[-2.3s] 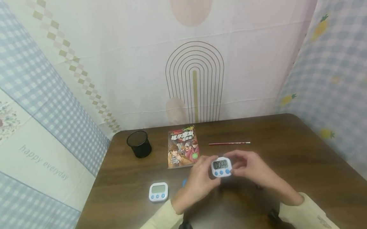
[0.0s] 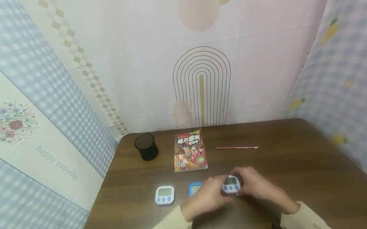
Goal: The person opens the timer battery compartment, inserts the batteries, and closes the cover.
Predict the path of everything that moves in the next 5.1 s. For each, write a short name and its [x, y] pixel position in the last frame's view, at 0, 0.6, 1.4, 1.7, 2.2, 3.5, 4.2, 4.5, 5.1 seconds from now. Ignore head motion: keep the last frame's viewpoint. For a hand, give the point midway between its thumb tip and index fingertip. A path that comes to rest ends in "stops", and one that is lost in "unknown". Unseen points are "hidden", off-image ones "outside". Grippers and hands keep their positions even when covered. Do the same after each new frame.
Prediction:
blue digital timer: [196, 190] [196, 190] [206, 191] [206, 193] [205, 193] [214, 183] [220, 174] [221, 172] [223, 169]
left hand: [233, 188] [232, 192] [212, 188] [207, 193] [205, 194] [217, 181] [224, 173] [225, 172] [225, 170]
right hand: [235, 186] [235, 185] [228, 177] [227, 177] [226, 177] [223, 177] [224, 171] [224, 170] [227, 169]

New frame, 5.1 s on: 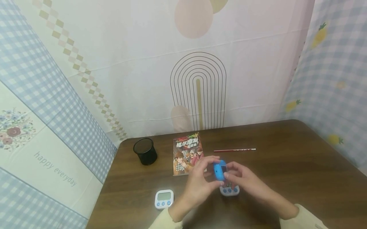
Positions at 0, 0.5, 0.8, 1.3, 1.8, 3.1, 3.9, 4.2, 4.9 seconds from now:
left hand: [223, 172] [220, 167] [219, 166] [219, 168] [220, 169] [221, 170] [221, 169] [219, 168] [216, 165]

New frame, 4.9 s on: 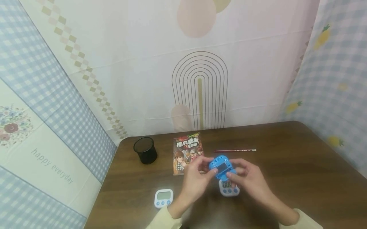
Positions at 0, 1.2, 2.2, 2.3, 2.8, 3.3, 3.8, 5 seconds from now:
blue battery cover: [226, 176] [222, 188] [225, 204] [225, 204] [227, 210] [231, 215] [232, 216] [234, 217]
right hand: [228, 168] [227, 186] [226, 203] [226, 204] [230, 210] [234, 213] stops

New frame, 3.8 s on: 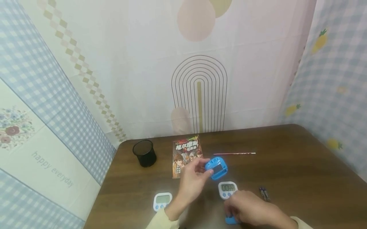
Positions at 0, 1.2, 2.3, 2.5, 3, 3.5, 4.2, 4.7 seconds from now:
right hand: [234, 218] [235, 217] [254, 198] [258, 196] [266, 195] [263, 196] [266, 196] [267, 192]

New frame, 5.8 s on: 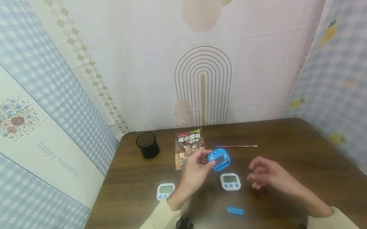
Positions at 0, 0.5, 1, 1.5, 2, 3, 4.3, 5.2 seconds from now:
small black battery: [252, 177] [242, 174] [232, 170] [227, 168] [222, 170] [226, 171] [222, 166] [223, 167]
right hand: [252, 172] [244, 170] [234, 165] [233, 165] [225, 174] [225, 165] [228, 196] [237, 210]

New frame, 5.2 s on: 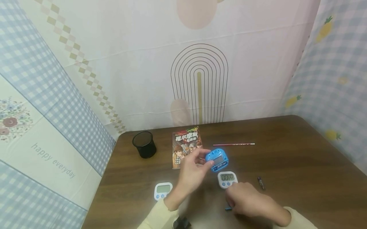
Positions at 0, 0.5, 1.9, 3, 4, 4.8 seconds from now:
blue digital timer: [217, 160] [217, 160] [219, 161] [220, 161] [211, 167] [199, 170]
blue battery cover: [229, 208] [226, 206] [222, 171] [222, 168] [214, 174] hidden
left hand: [214, 157] [214, 157] [216, 159] [216, 159] [207, 163] [199, 176]
right hand: [234, 208] [229, 205] [227, 169] [223, 162] [208, 169] [201, 170]

